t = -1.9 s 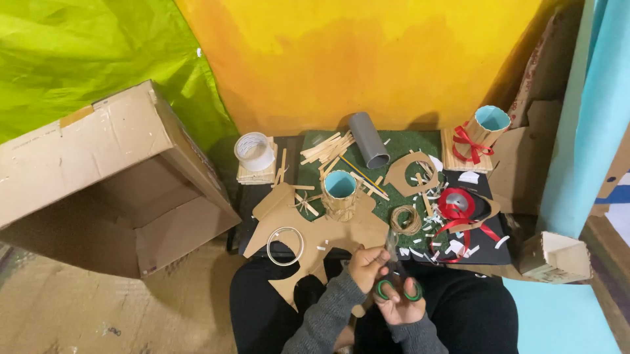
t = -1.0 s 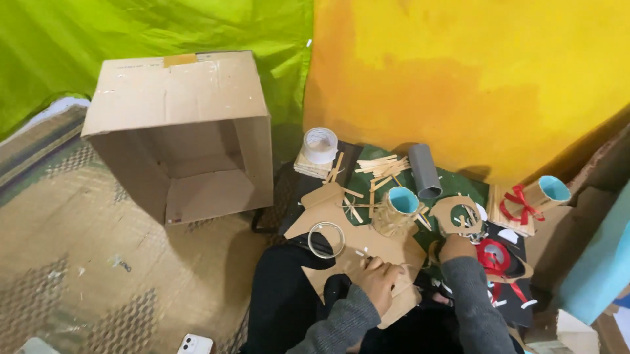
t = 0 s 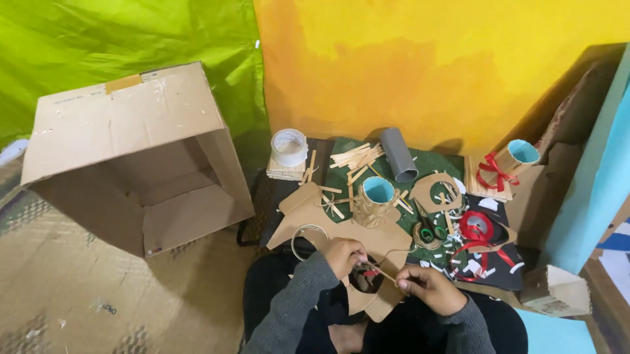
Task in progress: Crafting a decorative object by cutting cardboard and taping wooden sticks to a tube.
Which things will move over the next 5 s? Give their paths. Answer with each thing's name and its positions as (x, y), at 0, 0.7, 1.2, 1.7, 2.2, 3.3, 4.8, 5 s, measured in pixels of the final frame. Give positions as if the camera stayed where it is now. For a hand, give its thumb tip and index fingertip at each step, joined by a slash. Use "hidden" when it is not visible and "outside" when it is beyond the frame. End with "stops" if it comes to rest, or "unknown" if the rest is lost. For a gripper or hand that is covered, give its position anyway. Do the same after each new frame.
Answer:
short piece of jute twine: (382, 272) (387, 265) (390, 262) (387, 262) (387, 258) (387, 260) (376, 262) (374, 262)
left hand: (359, 258)/(363, 258) (370, 258)/(373, 256) (386, 268)/(387, 261) (383, 268)/(383, 259) (385, 267)/(384, 263) (381, 264)/(383, 259) (368, 263)/(370, 260) (367, 263)/(368, 262)
right hand: (401, 285)/(398, 288) (408, 264)/(403, 267) (394, 269)/(394, 260) (389, 269)/(388, 265) (392, 267)/(389, 262) (389, 267)/(389, 261) (377, 268)/(384, 262) (381, 272)/(379, 263)

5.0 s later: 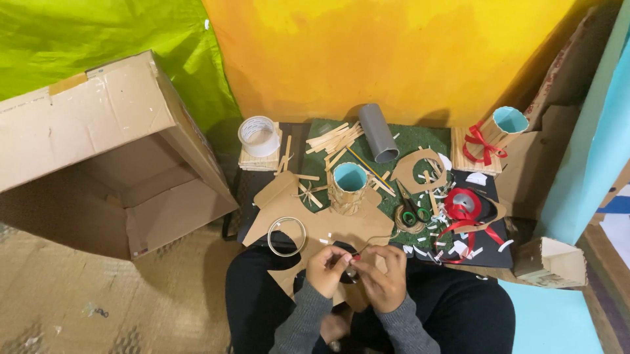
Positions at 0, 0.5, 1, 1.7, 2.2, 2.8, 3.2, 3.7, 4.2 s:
left hand: (348, 259)/(348, 258) (344, 257)/(345, 255) (344, 254)/(346, 245) (353, 265)/(353, 258) (349, 268)/(349, 261) (350, 270)/(338, 250) (351, 267)/(354, 258) (355, 268)/(355, 261) (353, 264)/(352, 255)
right hand: (359, 270)/(356, 261) (367, 264)/(366, 262) (368, 260)/(365, 257) (358, 268)/(355, 264) (368, 264)/(365, 261) (364, 274)/(358, 270) (365, 269)/(364, 258) (365, 265)/(363, 261) (372, 264)/(370, 258)

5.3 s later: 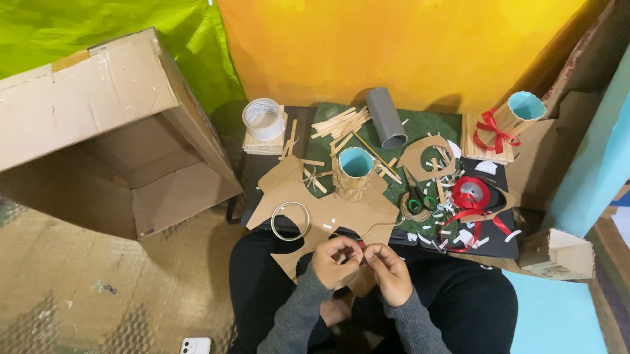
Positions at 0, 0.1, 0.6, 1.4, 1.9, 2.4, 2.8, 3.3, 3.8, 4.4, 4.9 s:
short piece of jute twine: (362, 255) (363, 252) (364, 241) (359, 245) (363, 246) (362, 249) (363, 258) (365, 252) (363, 246) (365, 251) (372, 240)
left hand: (356, 262)/(360, 254) (357, 253)/(358, 242) (355, 239)/(358, 236) (347, 237)/(353, 232) (358, 249)/(361, 245) (357, 254)/(358, 252) (361, 267)/(361, 262) (359, 257)/(360, 254) (355, 246)/(356, 242) (359, 250)/(360, 245) (366, 238)/(366, 235)
right hand: (370, 255)/(363, 256) (371, 254)/(367, 253) (372, 243)/(367, 242) (368, 248)/(366, 240) (368, 250)/(367, 247) (386, 256)/(378, 238) (370, 259)/(367, 257) (369, 254)/(369, 250) (380, 249)/(373, 239) (372, 252)/(368, 249) (379, 241)/(378, 238)

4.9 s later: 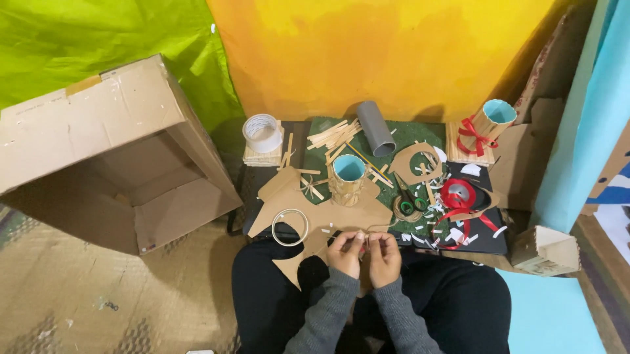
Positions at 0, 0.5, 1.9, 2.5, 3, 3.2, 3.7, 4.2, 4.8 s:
short piece of jute twine: (366, 239) (363, 241) (354, 247) (354, 252) (356, 246) (353, 249) (350, 254) stops
left hand: (360, 237)/(360, 234) (359, 243)/(359, 239) (343, 243)/(347, 246) (358, 248)/(356, 244) (354, 248)/(353, 245) (351, 247)/(352, 246) (343, 255)/(343, 252) (344, 256)/(347, 249) (345, 246)/(351, 245)
right hand: (373, 240)/(371, 237) (368, 245)/(376, 230) (367, 252)/(363, 248) (359, 248)/(355, 252) (354, 252)/(355, 246) (353, 253)/(353, 248) (352, 261)/(348, 256) (353, 260)/(349, 255) (354, 252)/(355, 246)

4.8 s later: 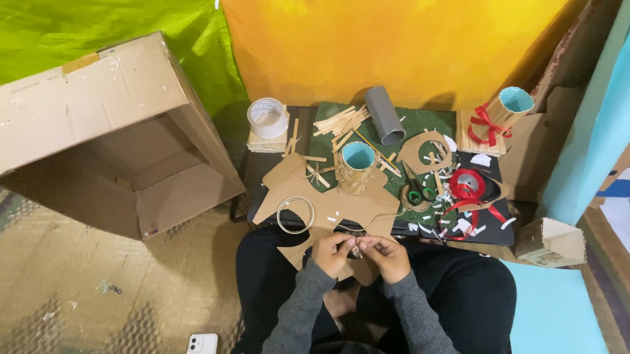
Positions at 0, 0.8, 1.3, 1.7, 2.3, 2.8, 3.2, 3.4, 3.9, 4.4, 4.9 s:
short piece of jute twine: (356, 247) (389, 229) (373, 216) (359, 208) (360, 204) (360, 205) (362, 199) (364, 197) (366, 196) (407, 205) (386, 212)
stick-covered tube tied with twine: (355, 168) (362, 168) (359, 166) (352, 183) (351, 185) (352, 181) (352, 182) (352, 181) (352, 181) (354, 176) (351, 172)
left hand: (351, 239)/(358, 238) (339, 168)/(351, 165) (353, 171)/(352, 167) (351, 170)/(338, 171) (354, 169)/(345, 164) (350, 171)/(336, 175) (358, 165)/(340, 158) (352, 163)/(339, 156) (350, 165)/(337, 159) (351, 161)/(340, 162) (339, 163)/(331, 159)
right hand: (360, 245)/(361, 238) (390, 233)/(393, 228) (375, 218)/(377, 211) (362, 210)/(366, 206) (363, 204)/(367, 202) (363, 208)/(372, 207) (364, 201)/(369, 198) (365, 199)/(370, 197) (368, 196)/(371, 196) (408, 208)/(409, 203) (385, 216)/(393, 210)

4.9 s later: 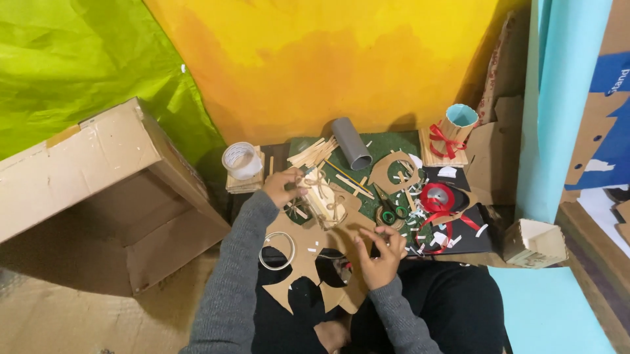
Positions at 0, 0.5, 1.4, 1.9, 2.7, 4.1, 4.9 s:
short piece of jute twine: (354, 233) (318, 250) (363, 249) (366, 253) (351, 242) (356, 226) (336, 237)
stick-covered tube tied with twine: (322, 199) (320, 215) (307, 211) (308, 217) (324, 208) (323, 204) (313, 196)
left hand: (308, 192)/(302, 190) (296, 216)/(299, 210) (310, 186)/(296, 188) (297, 195)/(289, 195) (302, 198)/(308, 194) (305, 196)/(310, 191) (292, 203)/(280, 186)
right hand: (355, 237)/(360, 230) (323, 253)/(325, 250) (369, 254)/(371, 251) (375, 250)/(376, 245) (361, 246)/(365, 232) (361, 228)/(367, 227) (338, 246)/(335, 239)

